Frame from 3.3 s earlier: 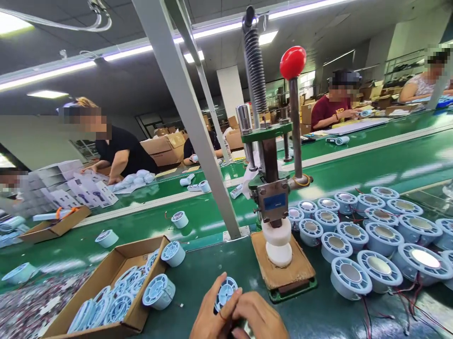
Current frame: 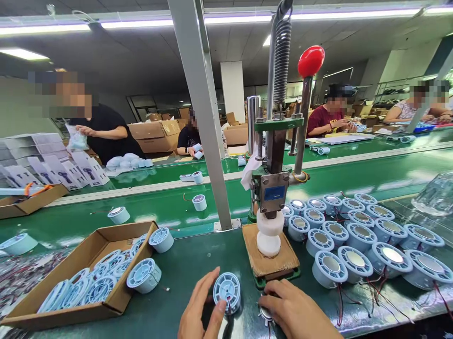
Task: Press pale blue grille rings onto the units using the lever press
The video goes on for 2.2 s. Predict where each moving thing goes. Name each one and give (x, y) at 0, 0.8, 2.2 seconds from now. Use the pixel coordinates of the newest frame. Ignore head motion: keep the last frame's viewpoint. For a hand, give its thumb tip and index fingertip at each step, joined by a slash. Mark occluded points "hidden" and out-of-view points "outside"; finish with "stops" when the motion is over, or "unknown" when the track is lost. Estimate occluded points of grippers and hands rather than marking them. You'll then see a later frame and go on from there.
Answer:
metal disc with wires: (267, 312) (228, 298) hidden
right hand: (274, 311)/(257, 308) (231, 301)/(223, 303) (232, 309)/(223, 310)

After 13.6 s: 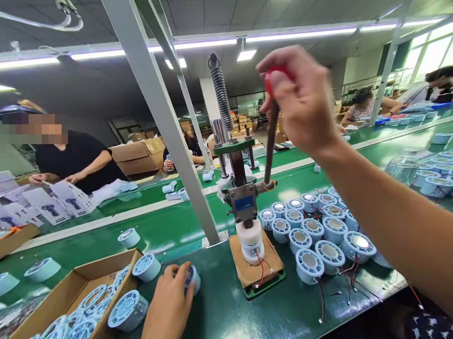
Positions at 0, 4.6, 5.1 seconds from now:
press lever with red knob: (273, 124) (264, 125) (264, 125)

